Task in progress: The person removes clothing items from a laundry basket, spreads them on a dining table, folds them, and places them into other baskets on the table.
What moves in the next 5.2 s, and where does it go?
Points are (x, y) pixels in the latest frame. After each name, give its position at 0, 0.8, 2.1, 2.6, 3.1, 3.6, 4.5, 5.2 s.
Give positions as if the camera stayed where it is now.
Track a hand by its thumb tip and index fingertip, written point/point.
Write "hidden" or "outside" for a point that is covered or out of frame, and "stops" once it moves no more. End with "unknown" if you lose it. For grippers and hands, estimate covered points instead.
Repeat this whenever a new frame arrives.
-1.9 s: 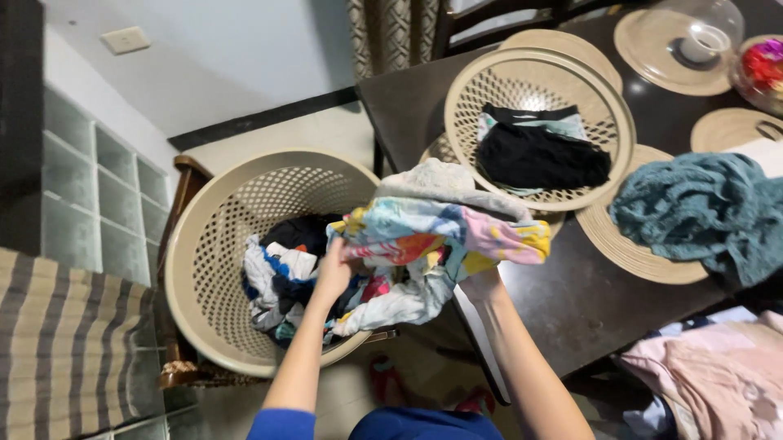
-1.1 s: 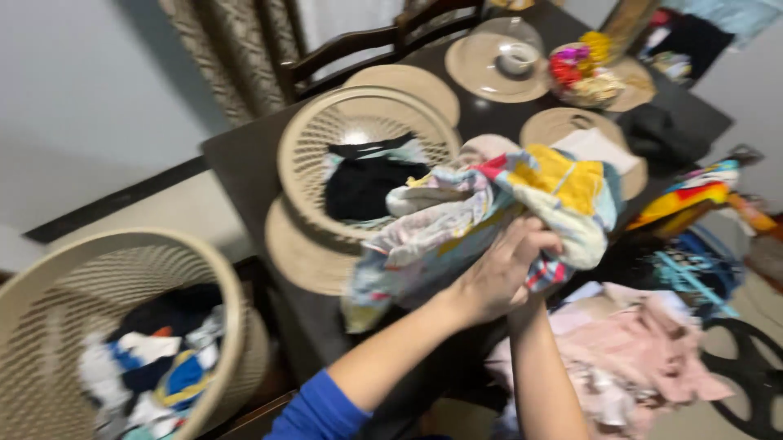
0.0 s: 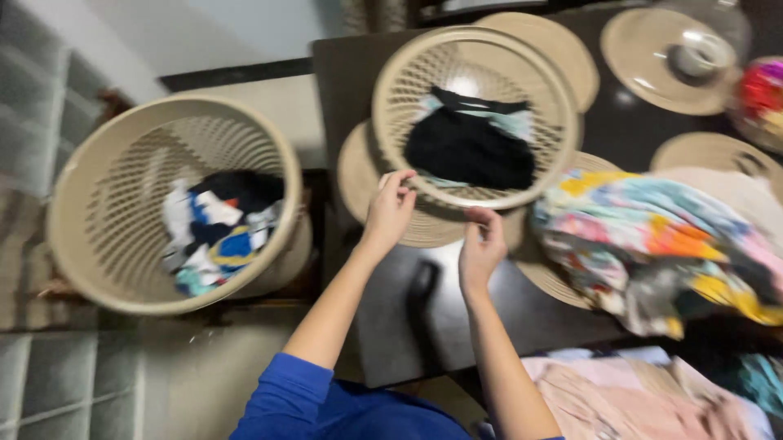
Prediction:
blue shirt with yellow trim: (235, 244) (278, 248) (338, 269) (423, 357) (392, 400) outside (632, 396) (632, 396)
navy shirt with red, turquoise and white stripes: (208, 232) (208, 232) (208, 232) (208, 232) (208, 232) (208, 232) (208, 232) (248, 258)
left hand: (413, 194)/(411, 173) (257, 241)/(252, 241) (277, 355)/(184, 335) (324, 426)/(298, 414) (256, 432)/(257, 421) outside (455, 341)/(448, 315) (232, 247)/(224, 229)
right hand: (478, 225)/(479, 210) (247, 209)/(244, 204) (426, 361)/(436, 314) (566, 438)/(570, 435) outside outside (587, 325)/(592, 312) (272, 247)/(263, 239)

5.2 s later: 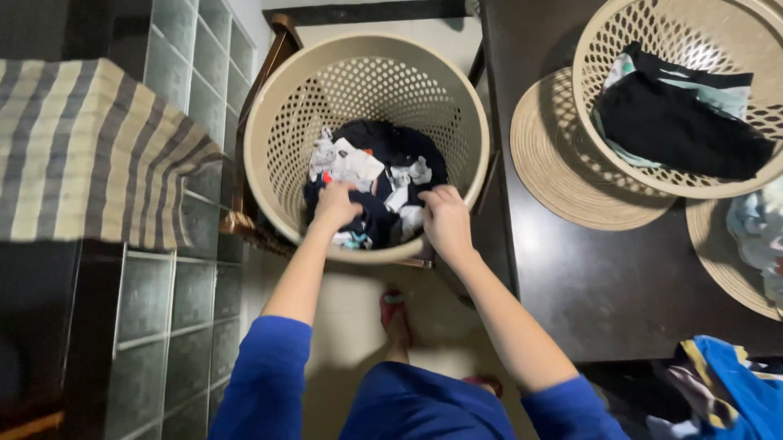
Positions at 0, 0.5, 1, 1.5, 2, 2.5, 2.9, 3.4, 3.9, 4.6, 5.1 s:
navy shirt with red, turquoise and white stripes: (361, 214) (362, 195) (454, 220) (709, 375) outside (724, 416) outside stops
light gray shorts: (323, 156) (323, 156) (323, 156) (323, 156) (323, 156) (323, 156) (323, 156) (323, 156) (325, 179) (455, 157) (709, 333)
left hand: (359, 201)/(352, 181) (355, 174)/(352, 162) (418, 184)/(389, 142) (767, 376)/(757, 377) outside outside (639, 316)/(634, 293) (398, 214)/(399, 204) (358, 190)/(350, 173) (448, 169)/(442, 165) (679, 354)/(690, 304)
right hand: (427, 209)/(420, 199) (418, 212)/(411, 195) (510, 233)/(499, 214) outside outside outside (782, 333)/outside (460, 217)/(454, 205) (426, 203)/(423, 195) (423, 204)/(430, 187) (691, 324)/(663, 308)

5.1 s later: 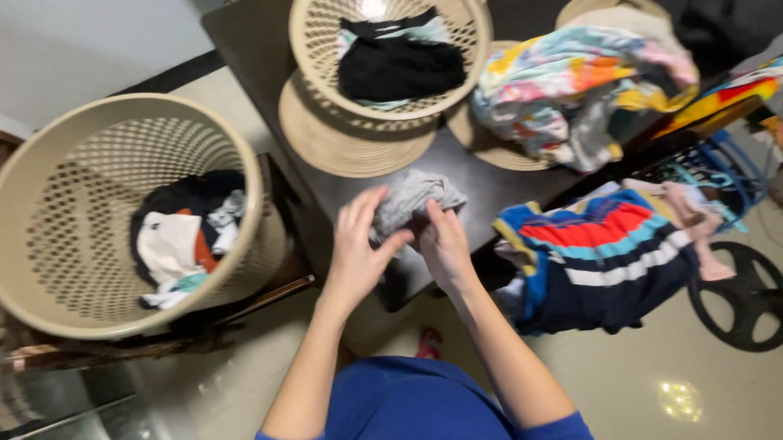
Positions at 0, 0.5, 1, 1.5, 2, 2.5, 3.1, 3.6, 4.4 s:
light gray shorts: (414, 202) (474, 262) (450, 244) (433, 252) (451, 248) (466, 287) (386, 275) (402, 298) (384, 263)
left hand: (405, 229)/(384, 188) (466, 224)/(460, 222) (468, 245)/(450, 239) (365, 262)/(356, 245) (448, 259)/(423, 216) (442, 279)/(439, 258) (347, 269)/(342, 254) (349, 279)/(353, 277) (297, 282)/(310, 271)
right hand: (432, 201)/(414, 200) (496, 280)/(492, 228) (461, 255)/(457, 238) (506, 216)/(510, 213) (486, 236)/(466, 217) (461, 263)/(453, 249) (437, 235)/(419, 232) (434, 262)/(415, 243) (460, 194)/(440, 199)

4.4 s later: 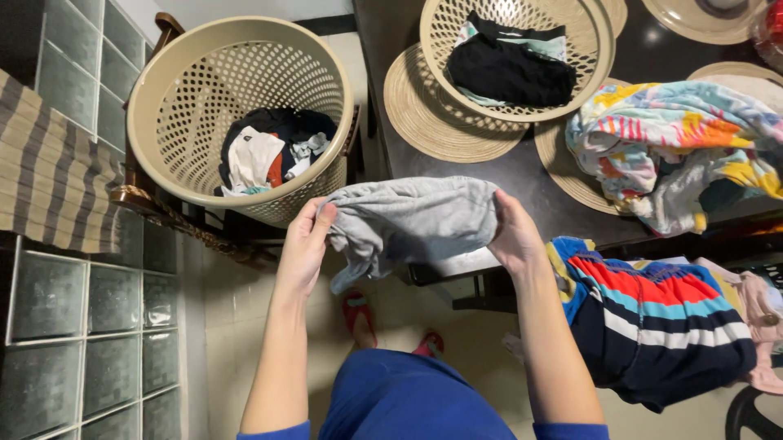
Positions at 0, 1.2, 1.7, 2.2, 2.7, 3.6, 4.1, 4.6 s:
light gray shorts: (410, 224) (422, 257) (431, 245) (435, 287) (378, 260) (306, 255) (320, 288) (302, 227)
left hand: (330, 205)/(344, 204) (376, 243)/(368, 231) (387, 236)/(398, 237) (366, 255)/(368, 244) (323, 237)/(330, 240) (288, 235)/(295, 231) (327, 283)/(340, 280) (269, 214)/(283, 193)
right hand: (502, 193)/(482, 192) (470, 255)/(450, 241) (478, 257)/(468, 242) (448, 232)/(427, 233) (417, 251)/(413, 239) (322, 228)/(311, 226) (322, 230)/(320, 230) (331, 262)/(330, 252)

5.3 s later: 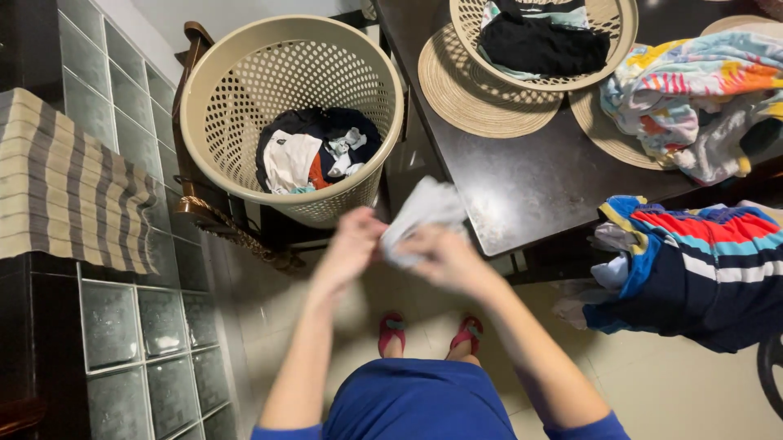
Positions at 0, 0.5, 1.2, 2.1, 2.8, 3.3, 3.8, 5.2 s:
light gray shorts: (425, 220) (391, 260) (398, 261) (538, 305) (691, 290) (646, 265) (640, 275) (691, 321)
left hand: (379, 233)/(374, 204) (379, 247)/(372, 236) (358, 241)/(350, 228) (502, 297)/(510, 277) (766, 209)/(745, 208) (722, 318)/(735, 309) (629, 259)/(636, 253) (303, 156)/(306, 153)
right hand: (410, 265)/(399, 250) (439, 250)/(439, 224) (453, 246)/(434, 231) (605, 322)/(597, 305) outside (745, 325)/(740, 325) outside (381, 140)/(375, 130)

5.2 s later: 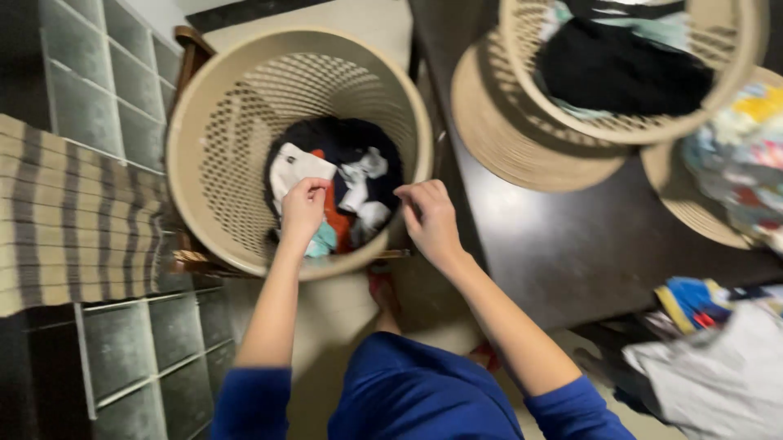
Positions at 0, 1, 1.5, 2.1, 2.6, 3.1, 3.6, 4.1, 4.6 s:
white POSEE drawstring bag: (297, 174) (364, 162) (531, 212) (540, 235) (663, 197) (586, 220) (746, 133) outside outside
left hand: (320, 191)/(323, 186) (401, 214)/(415, 191) (517, 289)/(554, 294) (489, 230)/(465, 216) (532, 165)/(529, 152) (520, 208)/(514, 142) (646, 111)/(674, 85) (752, 27)/outside (698, 46)/(712, 16)
right hand: (409, 205)/(402, 194) (414, 145)/(409, 140) (645, 290)/(671, 268) (607, 205)/(608, 211) outside (644, 255)/(680, 217) outside outside outside

